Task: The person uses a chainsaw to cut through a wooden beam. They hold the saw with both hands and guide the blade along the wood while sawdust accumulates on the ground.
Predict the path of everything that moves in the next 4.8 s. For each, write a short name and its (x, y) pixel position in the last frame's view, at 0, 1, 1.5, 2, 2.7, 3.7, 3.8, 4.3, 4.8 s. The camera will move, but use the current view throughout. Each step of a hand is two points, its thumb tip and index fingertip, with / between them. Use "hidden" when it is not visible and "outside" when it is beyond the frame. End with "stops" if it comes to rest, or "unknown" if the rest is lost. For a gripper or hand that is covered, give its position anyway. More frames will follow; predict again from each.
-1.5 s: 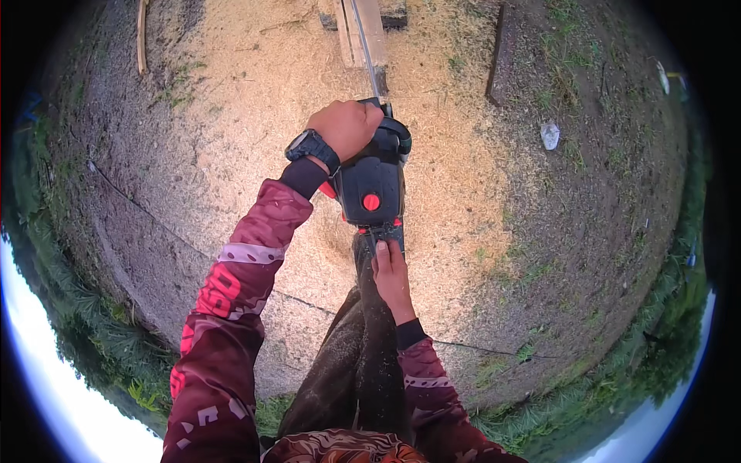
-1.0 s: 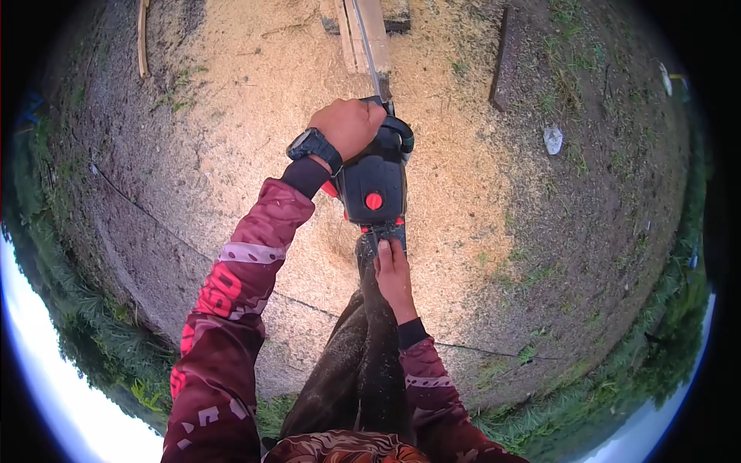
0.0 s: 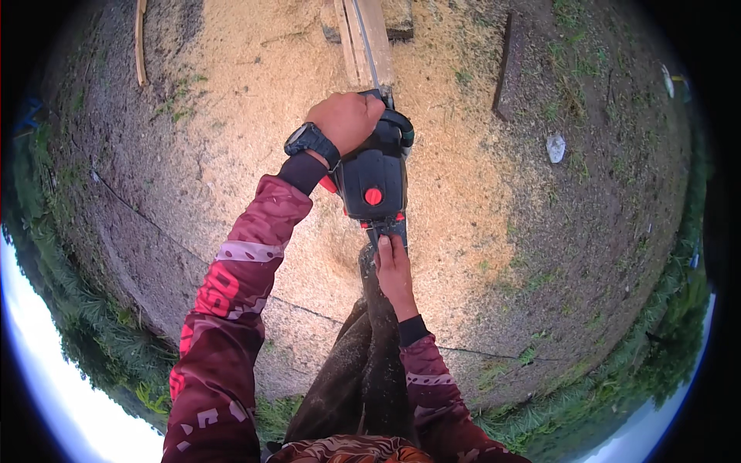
black and red chainsaw: (373, 164) (370, 133) (372, 125) (365, 110) (362, 94) (356, 74) (356, 68) (353, 59) (350, 49)
left hand: (372, 105)/(360, 110) (372, 67)/(357, 81) (373, 64)/(360, 74) (367, 47)/(354, 60) (359, 33)/(351, 41) (358, 13)/(345, 27) (358, 7)/(347, 19) (354, 0)/(343, 12) outside/(339, 4)
right hand: (385, 238)/(378, 242) (383, 212)/(377, 216) (384, 203)/(376, 207) (379, 188)/(372, 194) (377, 174)/(371, 182) (370, 154)/(365, 162) (369, 149)/(365, 158) (365, 140)/(361, 147) (362, 125)/(358, 133)

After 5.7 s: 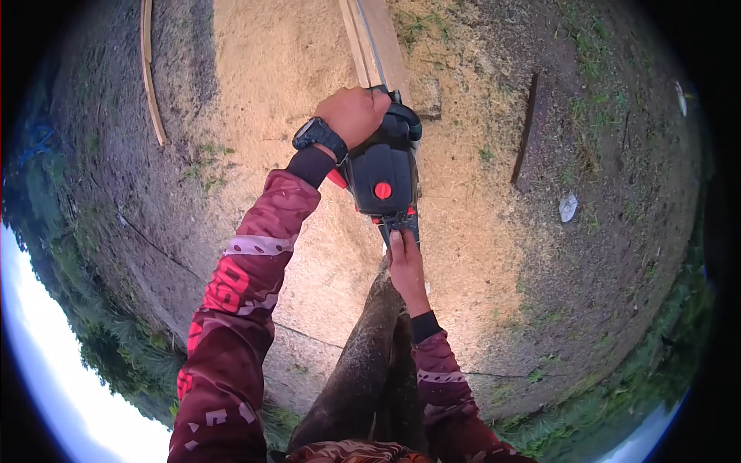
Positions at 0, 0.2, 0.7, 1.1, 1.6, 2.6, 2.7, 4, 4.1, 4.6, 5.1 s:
black and red chainsaw: (381, 159) (380, 155) (376, 140) (373, 127) (374, 111) (368, 79) (366, 77) (358, 46) (356, 45) (354, 31) (350, 19)
left hand: (380, 97)/(367, 108) (374, 95)/(364, 100) (375, 77)/(362, 87) (370, 63)/(361, 75) (372, 48)/(359, 61) (363, 23)/(354, 30) (363, 21)/(353, 29) outside/(344, 7) outside/(343, 4) outside outside
right hand: (396, 233)/(392, 234) (392, 230)/(388, 231) (392, 216)/(387, 218) (391, 203)/(387, 207) (389, 190)/(385, 191) (385, 160)/(381, 165) (384, 159)/(380, 164) (377, 118)/(371, 128) (375, 118)/(369, 127) (372, 104)/(368, 114) (369, 86)/(365, 96)

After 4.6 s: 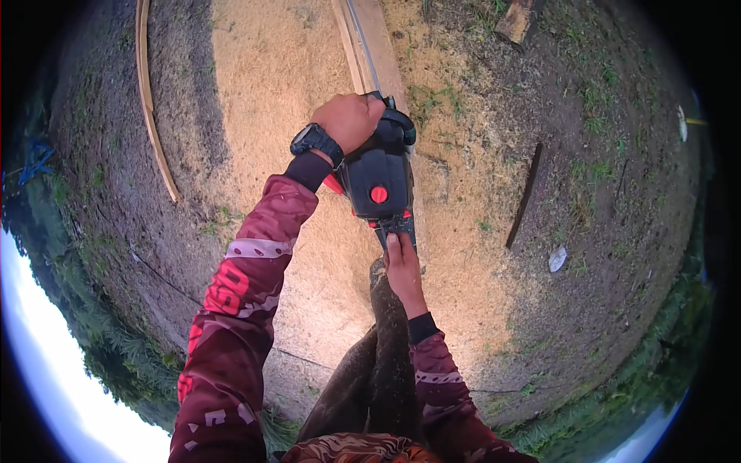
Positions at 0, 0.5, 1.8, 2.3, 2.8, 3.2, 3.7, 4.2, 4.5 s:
black and red chainsaw: (377, 162) (373, 147) (364, 105) (359, 91) (356, 77) (353, 62) (349, 45) (347, 33) (344, 31)
left hand: (376, 102)/(363, 113) (370, 86)/(357, 97) (357, 45)/(347, 56) (356, 32)/(346, 46) (353, 20)/(343, 34) (350, 6)/(338, 20) outside/(335, 6) outside outside
right hand: (391, 235)/(387, 238) (389, 220)/(385, 224) (382, 181)/(379, 186) (379, 166)/(373, 172) (375, 151)/(370, 159) (373, 134)/(369, 147) (369, 115)/(365, 128) (365, 102)/(361, 111) (361, 96)/(357, 105)

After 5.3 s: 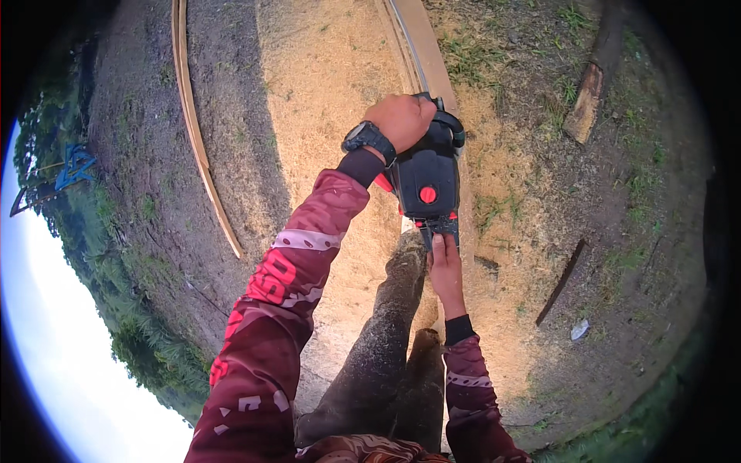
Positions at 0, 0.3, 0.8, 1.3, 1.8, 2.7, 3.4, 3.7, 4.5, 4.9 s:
black and red chainsaw: (426, 163) (425, 159) (422, 142) (417, 123) (414, 108) (403, 70) (400, 54) (395, 51) (393, 36) (390, 26)
left hand: (420, 110)/(414, 111) (426, 100)/(411, 111) (413, 88)/(409, 90) (412, 64)/(401, 72) (407, 50)/(396, 60) (398, 13)/(387, 29) (392, 3)/(383, 11) outside/(383, 12) outside outside
right hand: (439, 235)/(433, 234) (434, 230)/(429, 228) (432, 215)/(429, 214) (432, 198)/(427, 202) (429, 182)/(425, 189) (423, 148)/(418, 159) (420, 127)/(416, 138) (417, 122)/(414, 136) (415, 106)/(413, 119) (413, 93)/(409, 109)

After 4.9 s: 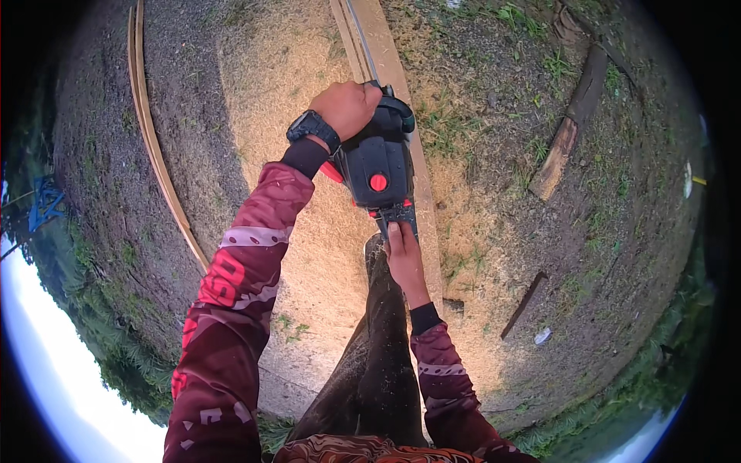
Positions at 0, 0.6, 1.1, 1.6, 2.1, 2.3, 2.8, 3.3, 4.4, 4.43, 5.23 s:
black and red chainsaw: (375, 150) (368, 131) (367, 117) (361, 104) (359, 89) (355, 76) (352, 58) (347, 45) (338, 14) (340, 14) outside
left hand: (370, 93)/(361, 98) (360, 76)/(353, 78) (357, 62)/(352, 64) (355, 46)/(344, 55) (354, 31)/(343, 40) (349, 17)/(339, 30) (347, 1)/(335, 15) outside/(331, 4) outside outside outside
right hand: (395, 224)/(390, 227) (387, 206)/(382, 210) (386, 192)/(381, 197) (383, 180)/(379, 186) (382, 166)/(378, 179) (380, 153)/(377, 164) (377, 135)/(375, 146) (371, 118)/(368, 132) (360, 84)/(359, 99) (361, 83)/(360, 98) (352, 58)/(351, 75)

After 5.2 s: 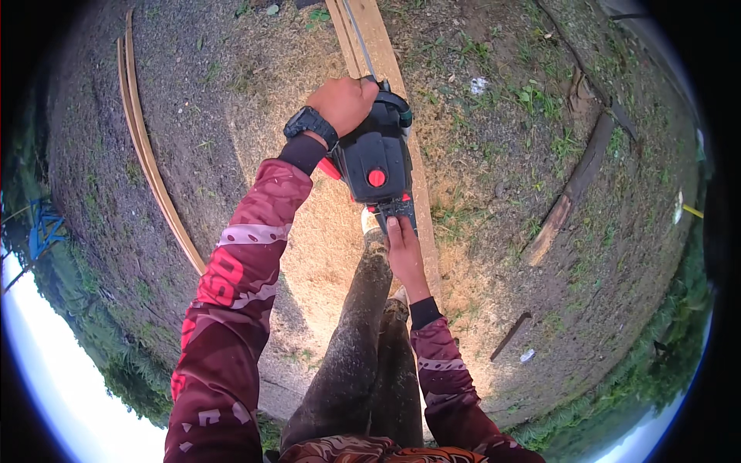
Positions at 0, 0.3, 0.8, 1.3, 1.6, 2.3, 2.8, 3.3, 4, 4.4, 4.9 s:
black and red chainsaw: (374, 146) (368, 131) (363, 113) (357, 95) (357, 93) (351, 62) (347, 55) (350, 72) (363, 115) (372, 144) (354, 82)
left hand: (369, 88)/(356, 95) (366, 73)/(351, 82) (363, 54)/(348, 65) (351, 41)/(343, 44) (351, 36)/(341, 42) (341, 11)/(336, 16) (335, 7)/(332, 7) (340, 21)/(334, 22) (356, 56)/(346, 64) (365, 85)/(357, 91) (345, 33)/(340, 32)
right hand: (392, 218)/(388, 222) (389, 206)/(385, 210) (386, 189)/(382, 194) (380, 170)/(376, 177) (380, 165)/(376, 171) (374, 132)/(370, 143) (371, 126)/(367, 137) (374, 145)/(372, 156) (386, 190)/(381, 198) (392, 215)/(386, 217) (378, 153)/(376, 163)

